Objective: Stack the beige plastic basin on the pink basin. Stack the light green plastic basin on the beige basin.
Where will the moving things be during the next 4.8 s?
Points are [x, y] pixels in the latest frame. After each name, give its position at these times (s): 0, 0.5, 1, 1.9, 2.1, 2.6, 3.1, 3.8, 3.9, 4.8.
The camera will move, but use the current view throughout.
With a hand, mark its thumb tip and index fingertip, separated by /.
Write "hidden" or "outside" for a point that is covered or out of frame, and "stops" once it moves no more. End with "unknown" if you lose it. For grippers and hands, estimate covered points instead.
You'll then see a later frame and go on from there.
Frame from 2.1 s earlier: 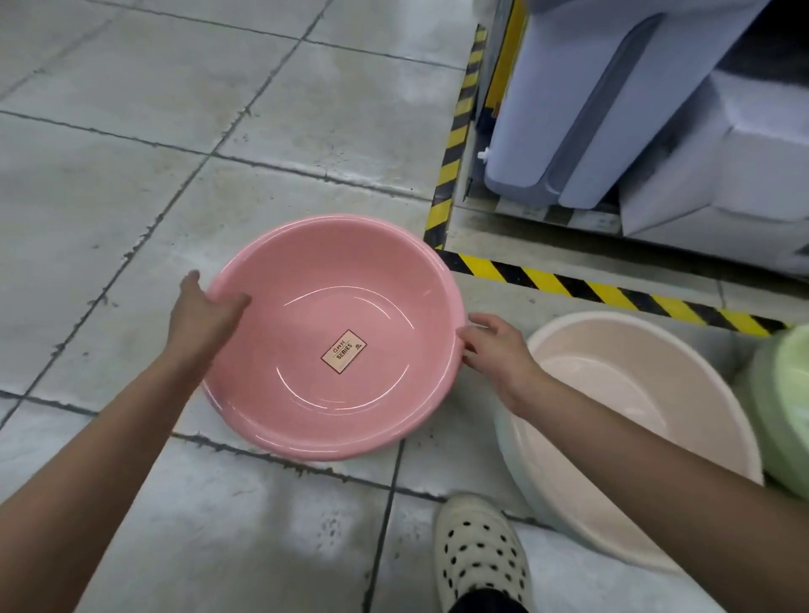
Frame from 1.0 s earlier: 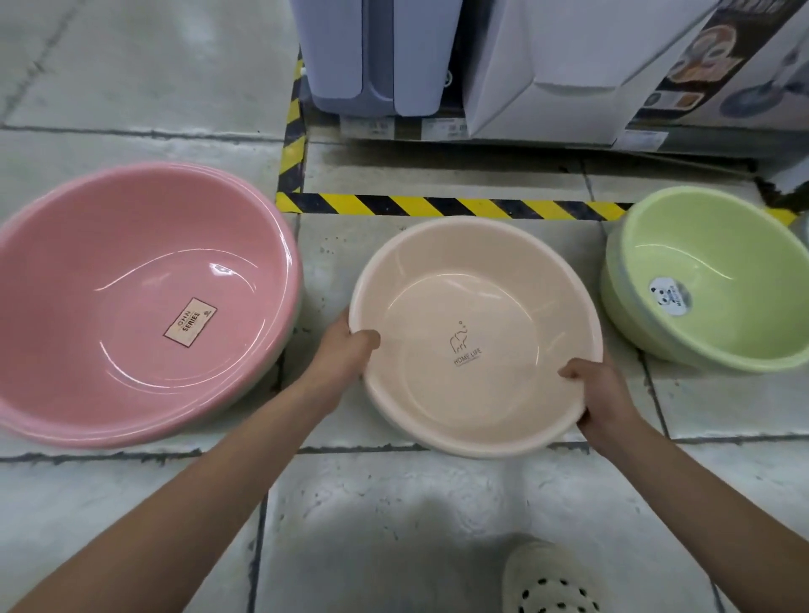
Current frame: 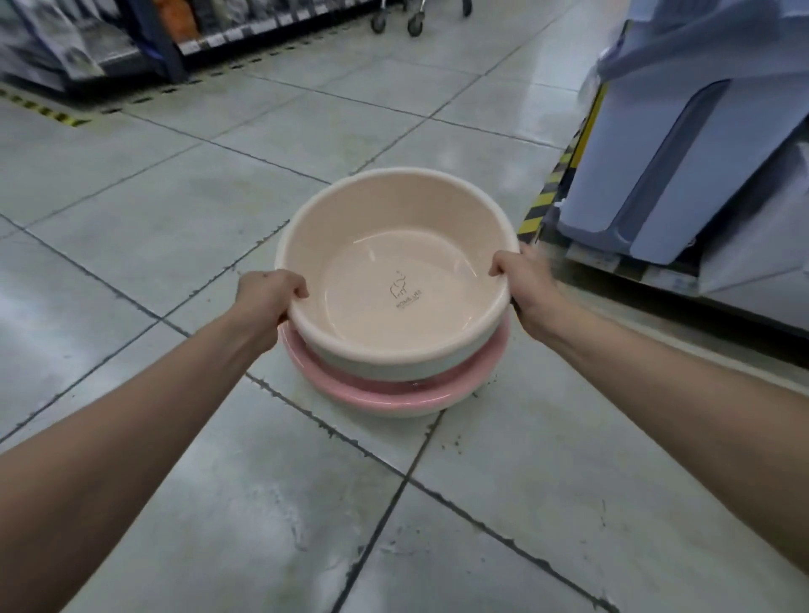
beige plastic basin: [398, 272] [395, 294] [400, 309] [568, 395] [547, 484] stops
light green basin with panda sticker: outside outside outside outside outside outside outside [698, 330] [656, 353] [579, 481]
left hand: [304, 295]/[299, 287] [308, 310]/[311, 296] [313, 316]/[294, 285] [488, 372]/[463, 336] [576, 337]/[549, 297] outside outside [567, 336]/[566, 329] [533, 360]/[530, 355] [526, 368]/[501, 317]
right hand: [491, 270]/[486, 255] [476, 297]/[471, 282] [476, 312]/[470, 279] [700, 443]/[696, 401] outside outside outside outside [806, 436]/[801, 377] [776, 464]/[794, 435]

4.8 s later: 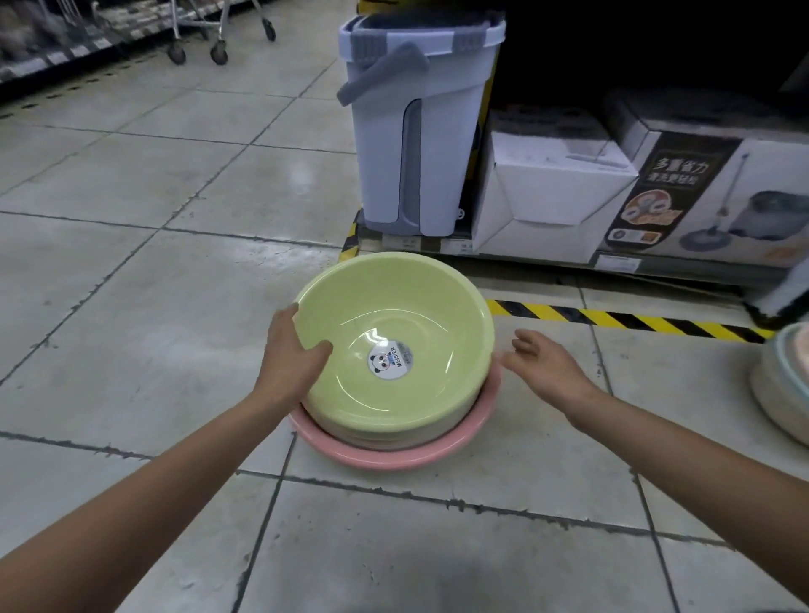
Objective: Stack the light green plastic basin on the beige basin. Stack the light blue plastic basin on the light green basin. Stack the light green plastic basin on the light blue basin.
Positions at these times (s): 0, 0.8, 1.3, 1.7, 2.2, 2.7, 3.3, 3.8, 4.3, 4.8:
light blue basin with peach basin nested inside: [786, 377] [786, 377] outside outside [588, 250] [403, 294] [391, 332] [414, 356] stops
left hand: [326, 341]/[302, 308] outside/[797, 316] outside/[777, 353] [770, 349]/[751, 328] [557, 253]/[538, 245] [333, 309]/[321, 302] [325, 342]/[303, 316] [423, 265]/[411, 232] [785, 303]/[771, 288] outside
right hand: [496, 351]/[514, 329] outside outside outside [664, 274]/[655, 255] [474, 302]/[479, 283] [446, 330]/[480, 295] [584, 275]/[596, 268] outside outside

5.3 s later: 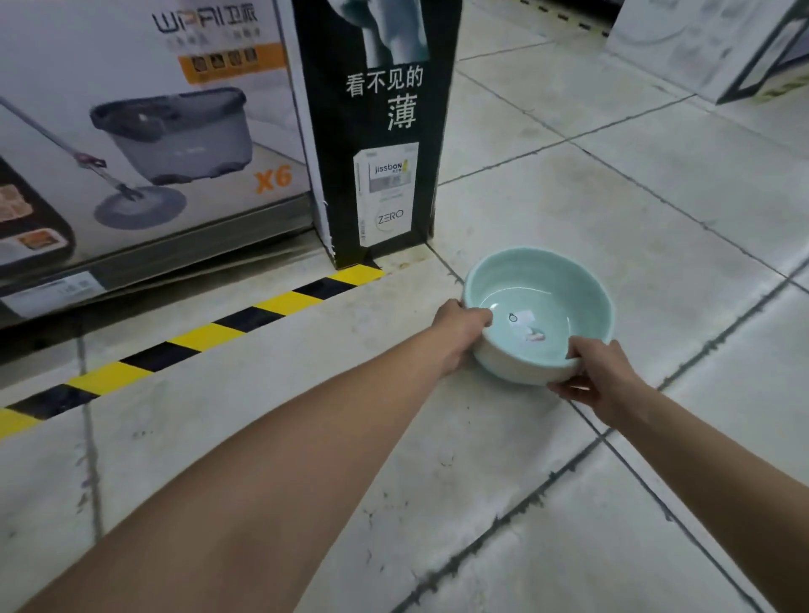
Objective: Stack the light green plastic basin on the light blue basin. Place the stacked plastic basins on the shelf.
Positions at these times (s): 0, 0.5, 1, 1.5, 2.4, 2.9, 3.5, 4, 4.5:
small mint green basin: [537, 313] [217, 368] hidden hidden hidden hidden hidden hidden hidden
left hand: [496, 319]/[480, 310] [123, 432]/[139, 367] unknown
right hand: [569, 357]/[567, 341] [289, 402]/[300, 359] unknown

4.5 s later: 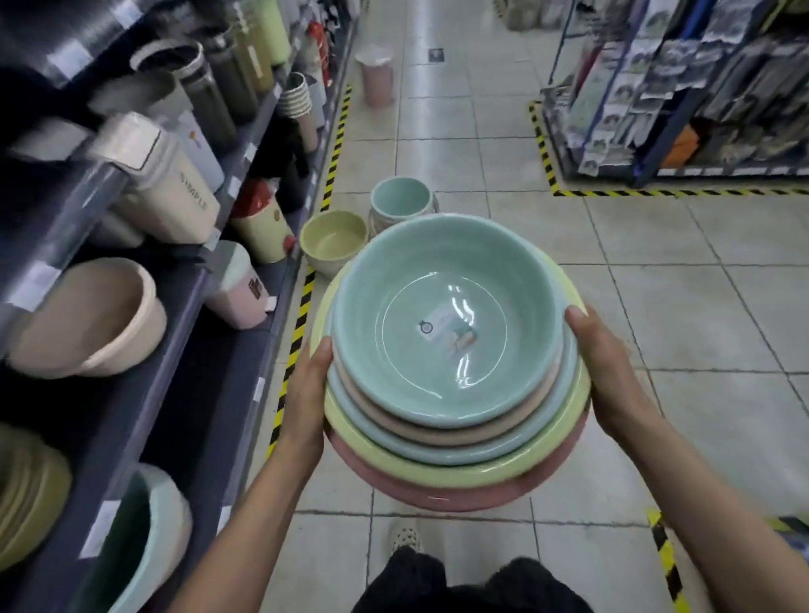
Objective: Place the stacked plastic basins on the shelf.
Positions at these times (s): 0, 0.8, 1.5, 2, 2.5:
large pink plastic basin: [455, 498] [375, 349] [339, 388] [307, 385] [271, 385]
light green basin with panda sticker: [453, 475] [349, 330] [317, 375] [288, 377] [248, 381]
light blue basin with peach basin nested inside: [449, 442] [319, 311] [292, 369] [267, 371] [229, 377]
small mint green basin: [447, 321] [231, 268] [228, 362] [212, 366] [183, 373]
left hand: [334, 336]/[350, 329] [175, 329]/[178, 324] [204, 408]/[203, 411] [202, 407]/[205, 405] [177, 414]/[181, 412]
right hand: [562, 305]/[544, 292] [261, 209]/[256, 228] [242, 323]/[243, 333] [226, 334]/[228, 343] [195, 344]/[196, 348]

